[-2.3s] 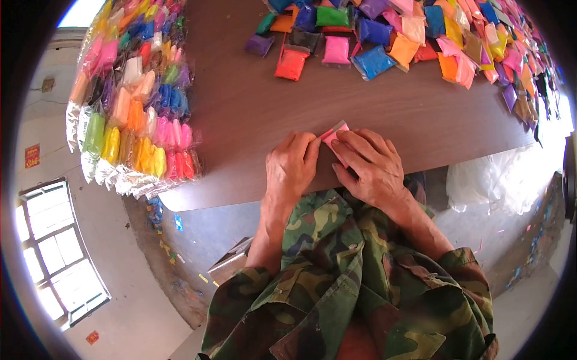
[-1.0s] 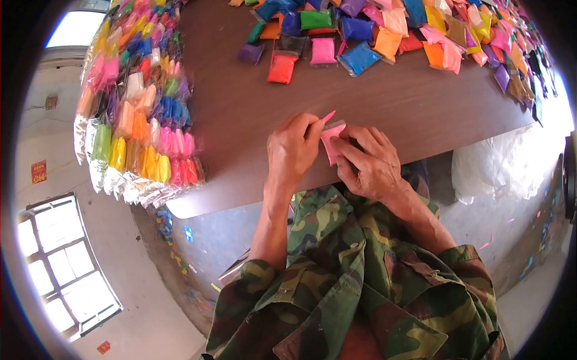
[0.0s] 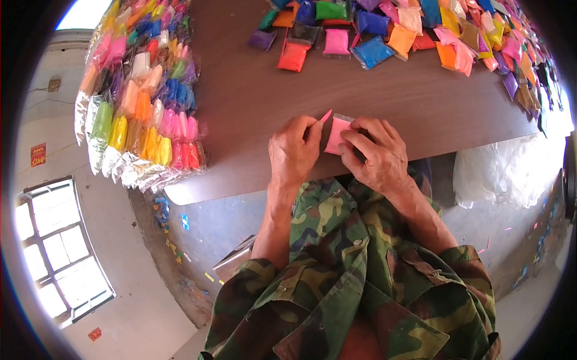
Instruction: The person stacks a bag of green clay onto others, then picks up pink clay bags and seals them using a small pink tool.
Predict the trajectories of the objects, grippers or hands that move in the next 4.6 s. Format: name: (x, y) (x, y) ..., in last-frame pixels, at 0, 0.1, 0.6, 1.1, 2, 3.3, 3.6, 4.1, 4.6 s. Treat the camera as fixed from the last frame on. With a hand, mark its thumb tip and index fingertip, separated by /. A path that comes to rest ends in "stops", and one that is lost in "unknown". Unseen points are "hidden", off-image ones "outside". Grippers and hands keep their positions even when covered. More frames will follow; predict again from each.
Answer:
small pink plastic tool: (323, 120) (325, 126) (313, 136) (307, 141) (319, 146) (322, 141) (325, 138) (319, 128) (317, 124)
left hand: (318, 125)/(314, 128) (320, 131)/(314, 134) (311, 142)/(306, 145) (303, 147)/(299, 150) (313, 152)/(309, 155) (318, 147)/(313, 147) (320, 142)/(316, 142) (315, 133)/(311, 135) (312, 128)/(307, 130)
right hand: (347, 145)/(349, 138) (346, 146)/(349, 136) (342, 148)/(347, 134) (343, 147)/(347, 132) (342, 146)/(352, 133) (351, 145)/(356, 132) (339, 153)/(337, 143) stops

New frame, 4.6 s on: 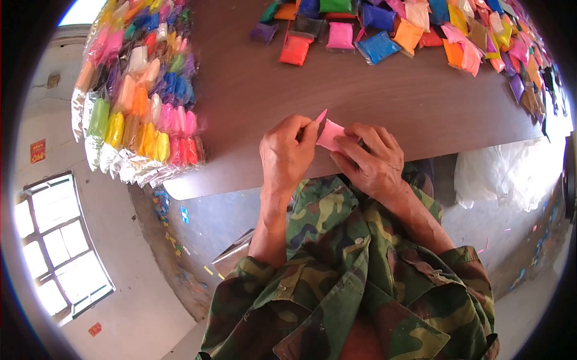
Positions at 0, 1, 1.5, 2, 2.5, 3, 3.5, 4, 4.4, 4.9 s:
small pink plastic tool: (319, 120) (306, 132) (315, 139) (303, 136) (302, 144) (294, 137) (297, 136) (300, 141) (303, 138) (327, 123)
left hand: (314, 124)/(309, 126) (303, 138)/(299, 141) (311, 143)/(306, 146) (298, 143)/(295, 145) (298, 150)/(295, 153) (289, 144)/(285, 149) (294, 143)/(290, 148) (297, 148)/(293, 152) (298, 145)/(295, 149) (317, 127)/(314, 128)
right hand: (342, 154)/(343, 143) (339, 155)/(341, 139) (349, 141)/(342, 129) (340, 142)/(336, 128) (335, 144)/(335, 130) (334, 145)/(336, 130) (332, 147)/(335, 131) (330, 148)/(338, 129) (334, 150)/(337, 134) (336, 154)/(334, 144)

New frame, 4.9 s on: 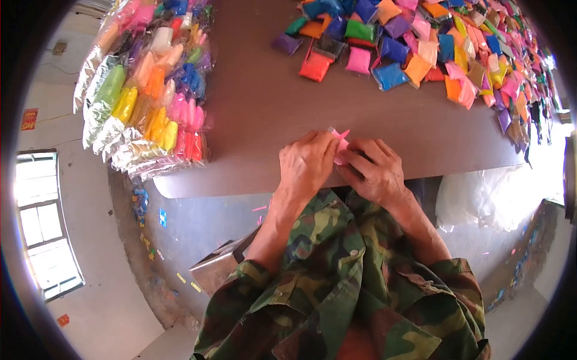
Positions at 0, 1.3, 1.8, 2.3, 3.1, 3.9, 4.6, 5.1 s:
pink clay bag: (339, 147) (320, 113) stops
small pink plastic tool: (341, 137) (291, 127) (291, 128) (295, 125) (291, 117) (288, 128) (297, 140) (297, 140)
puffy bright pink clay bag: (455, 70) (455, 70) (455, 70) (455, 70) (463, 71) (407, 126) (369, 141) (366, 158)
salmon clay bag: (467, 93) (467, 93) (469, 94) (483, 107) hidden (482, 110) stops
left hand: (332, 140)/(328, 140) (278, 127)/(275, 133) (277, 128)/(273, 132) (278, 126)/(274, 132) (277, 128)/(273, 133) (275, 134)/(270, 136) (379, 153)/(368, 143) (368, 162)/(362, 159)
right hand: (345, 166)/(346, 157) (326, 149)/(326, 121) (466, 95)/(482, 89) (481, 113)/(492, 103) (473, 82)/(476, 68) (421, 126)/(409, 121) (384, 150)/(376, 139) (375, 155)/(370, 148)

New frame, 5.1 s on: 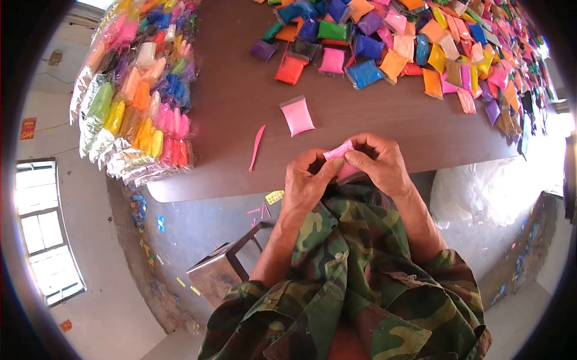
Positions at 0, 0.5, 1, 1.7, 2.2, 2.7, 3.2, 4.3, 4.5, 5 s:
pink clay bag: (298, 116) (298, 116) (284, 111) (283, 128) (287, 126) (294, 129) (323, 136) (308, 131) stops
puffy bright pink clay bag: (341, 157) (342, 153) (353, 137) (357, 133) (356, 133) (356, 131) (348, 122) (331, 119) stops
left hand: (340, 161)/(336, 158) (345, 166)/(338, 158) (287, 122)/(276, 108) (258, 134)/(268, 124) (276, 142)/(276, 127) (286, 145)/(283, 132) (322, 152)/(313, 136) (312, 147)/(306, 133) unknown
right hand: (347, 154)/(343, 147) (345, 150)/(342, 140) (356, 139)/(361, 128) (365, 134)/(369, 120) (364, 135)/(370, 121) (365, 134)/(370, 124) (354, 124)/(359, 110) (338, 127)/(340, 121) stops

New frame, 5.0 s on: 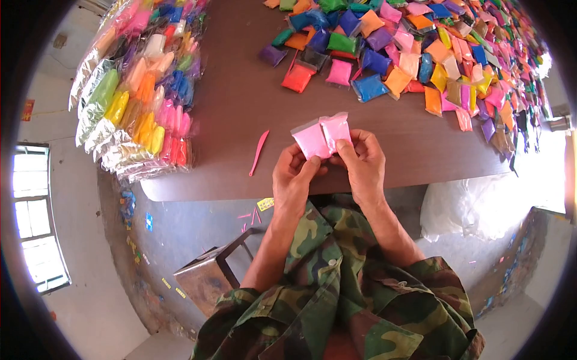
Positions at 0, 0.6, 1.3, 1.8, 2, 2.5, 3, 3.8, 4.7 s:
pink clay bag: (311, 140) (305, 140) (279, 127) stops
puffy bright pink clay bag: (336, 131) (334, 133) (333, 123) (337, 122) (338, 120) (336, 119) (336, 121) (340, 124) (416, 115)
left hand: (315, 155)/(309, 142) (302, 152)/(300, 140) (275, 136)/(267, 125) (278, 139)/(272, 128) (278, 138)/(272, 127) (280, 137)/(273, 126) (331, 140)/(337, 119) (332, 140)/(338, 118) (331, 151)/(332, 137)
right hand: (341, 140)/(345, 134) (338, 143)/(343, 136) (340, 132)/(347, 124) (341, 128)/(349, 120) (343, 125)/(350, 120) (340, 125)/(348, 117) (344, 137)/(349, 124) (346, 139)/(349, 127) (422, 127)/(428, 116)

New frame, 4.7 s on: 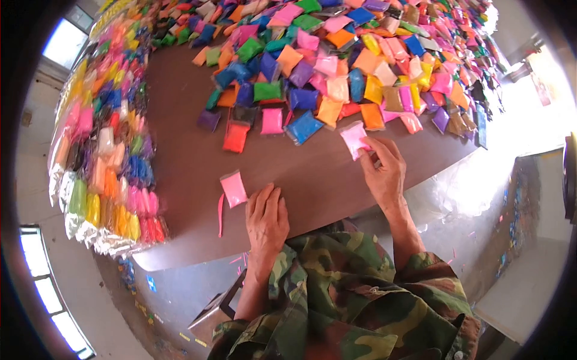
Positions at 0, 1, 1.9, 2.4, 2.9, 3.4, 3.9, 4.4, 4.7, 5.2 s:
puffy bright pink clay bag: (355, 139) (380, 137) stops
light pink clay bag: (337, 23) (336, 18) (252, 178) (252, 179) (272, 204) (279, 210) (284, 209) (286, 191) (301, 176) (302, 154)
left hand: (280, 201)/(278, 189) (280, 200)/(277, 191) (279, 229)/(276, 221) (275, 224)/(267, 215) (271, 211)/(271, 203) (278, 216)/(278, 215) (286, 217)/(282, 209) (288, 203)/(286, 203) (295, 193)/(292, 189) (301, 158)/(297, 157)
right hand: (362, 152)/(365, 139) (340, 25)/(347, 14) (264, 190)/(257, 176) (269, 188)/(260, 176) (284, 211)/(280, 194) (284, 208)/(282, 206) (289, 207)/(286, 206) (295, 198)/(291, 195) (314, 178)/(307, 175) (308, 156)/(311, 159)

